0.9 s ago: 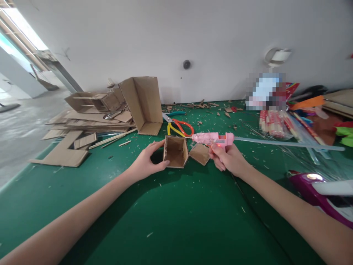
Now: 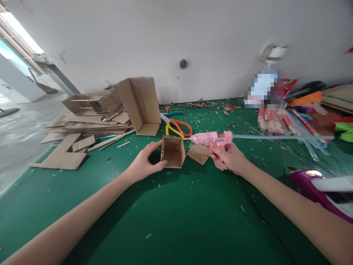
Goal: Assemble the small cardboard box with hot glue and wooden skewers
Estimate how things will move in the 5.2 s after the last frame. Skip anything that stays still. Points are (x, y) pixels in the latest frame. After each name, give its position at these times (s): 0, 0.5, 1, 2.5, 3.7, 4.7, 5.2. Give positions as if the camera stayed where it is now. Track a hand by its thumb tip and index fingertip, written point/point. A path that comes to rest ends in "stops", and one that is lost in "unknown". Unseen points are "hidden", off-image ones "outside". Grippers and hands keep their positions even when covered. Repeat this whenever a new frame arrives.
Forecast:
pink hot glue gun: (213, 139) (215, 141) (216, 143) (217, 147) (213, 118) stops
square cardboard panel: (199, 154) (199, 154) (199, 154) (199, 154) (199, 154) (195, 155) (195, 137)
right hand: (209, 143)/(213, 155) (211, 145)/(216, 158) (212, 148)/(220, 161) (214, 152)/(225, 165) (209, 122)/(209, 127) (198, 171)/(196, 157) (200, 152)/(186, 130)

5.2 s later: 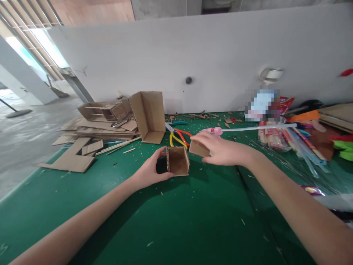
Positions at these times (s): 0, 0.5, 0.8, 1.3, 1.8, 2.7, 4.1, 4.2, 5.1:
small cardboard box: (178, 161) (180, 165) (178, 165) (178, 164) (178, 163) (178, 163) (179, 163) (179, 163) (171, 158)
square cardboard panel: (199, 149) (181, 151) (179, 152) (178, 155) (178, 157) (178, 156) (177, 156) (178, 157) (172, 151)
left hand: (173, 174)/(167, 147) (168, 174)/(160, 140) (171, 174)/(166, 139) (173, 176)/(172, 148) (172, 176)/(173, 150) (172, 173)/(165, 140) (172, 173)/(173, 150) (172, 173)/(174, 150) (174, 167)/(163, 138)
right hand: (203, 162)/(190, 141) (186, 168)/(175, 143) (186, 164)/(173, 144) (185, 165)/(173, 147) (184, 166)/(171, 148) (186, 164)/(173, 151) (203, 163)/(180, 160) (203, 163)/(181, 160) (181, 169)/(169, 155)

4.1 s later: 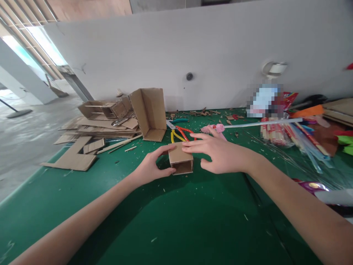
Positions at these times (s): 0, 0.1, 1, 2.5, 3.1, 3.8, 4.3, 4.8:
small cardboard box: (181, 160) (181, 160) (174, 155) (174, 158) (177, 147) (173, 159) (178, 159) (176, 162)
square cardboard panel: (180, 153) (180, 154) (175, 147) (178, 148) hidden hidden hidden hidden
left hand: (174, 170)/(175, 147) (174, 170)/(176, 147) (176, 164)/(164, 135) (173, 161)/(165, 137) (168, 184)/(165, 132) (173, 171)/(165, 140) (173, 191)/(157, 133) (176, 177)/(171, 144)
right hand: (205, 160)/(182, 157) (206, 160)/(183, 157) (184, 165)/(171, 151) (182, 178)/(174, 139) (185, 169)/(182, 128) (187, 166)/(175, 153) (186, 179)/(177, 143) (182, 178)/(180, 134)

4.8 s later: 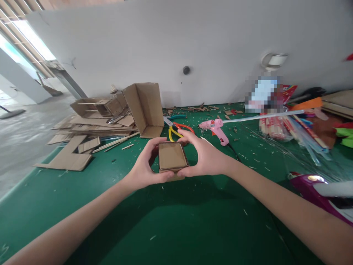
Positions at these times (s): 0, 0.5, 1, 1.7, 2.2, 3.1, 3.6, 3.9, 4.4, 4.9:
small cardboard box: (173, 159) (171, 162) (165, 158) (169, 159) (156, 149) (151, 149) stops
yellow and red handled scissors: (175, 128) (175, 128) (175, 128) (175, 127) (193, 125) (197, 145) stops
left hand: (173, 174)/(167, 140) (170, 166)/(166, 150) (164, 164)/(160, 129) (169, 171)/(167, 140) (145, 146)/(159, 139) (146, 155)/(152, 130) (146, 155)/(152, 131) (147, 158)/(153, 133) stops
right hand: (179, 175)/(177, 129) (177, 171)/(179, 127) (191, 150)/(191, 143) (177, 139)/(181, 134) (188, 142)/(191, 140) (196, 162)/(207, 154) (196, 163)/(207, 154) (195, 161)/(206, 154) (194, 158)/(207, 154) (193, 158)/(204, 154)

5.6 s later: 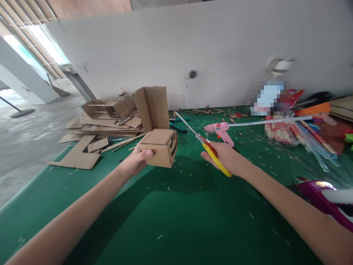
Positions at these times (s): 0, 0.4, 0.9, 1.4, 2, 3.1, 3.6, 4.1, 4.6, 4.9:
small cardboard box: (159, 148) (163, 147) (169, 152) (176, 157) (176, 158) (176, 154) (175, 156) stops
pink hot glue gun: (220, 130) (220, 130) (220, 130) (220, 130) (220, 130) (215, 126) (193, 136) stops
yellow and red handled scissors: (205, 144) (200, 146) (200, 140) (193, 132) (190, 127) stops
left hand: (153, 152)/(160, 133) (157, 151)/(160, 132) (168, 164)/(166, 137) (175, 172)/(172, 143) (176, 173)/(172, 144) (176, 163)/(168, 140) (174, 165)/(167, 141) stops
right hand: (201, 154)/(211, 155) (196, 157)/(205, 156) (196, 146)/(208, 151) (195, 140)/(199, 143) (199, 144)/(209, 147) (211, 130)/(216, 147) (192, 143)/(192, 146) (191, 144)/(190, 148) (192, 145)/(195, 151) (194, 145)/(193, 147)

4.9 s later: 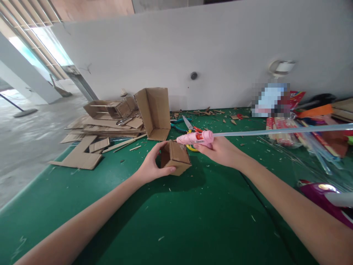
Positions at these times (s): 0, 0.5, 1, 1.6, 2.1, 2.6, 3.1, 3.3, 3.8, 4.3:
pink hot glue gun: (197, 138) (199, 138) (201, 138) (203, 135) (201, 137) (201, 137) (202, 136) (201, 136) (204, 134) (205, 133)
left hand: (176, 168)/(169, 143) (175, 167)/(168, 142) (174, 165)/(167, 142) (173, 166)/(167, 141) (173, 166)/(167, 141) (173, 165)/(166, 141) (174, 165)/(167, 141) (174, 164)/(166, 141) (173, 165)/(163, 135) (173, 169)/(165, 142)
right hand: (195, 146)/(194, 149) (197, 146)/(189, 143) (199, 145)/(196, 144) (201, 143)/(203, 147) (199, 146)/(203, 147) (200, 145)/(199, 145) (199, 144)/(201, 145) (200, 144)/(200, 144) (203, 142)/(204, 143) (202, 142)/(212, 147)

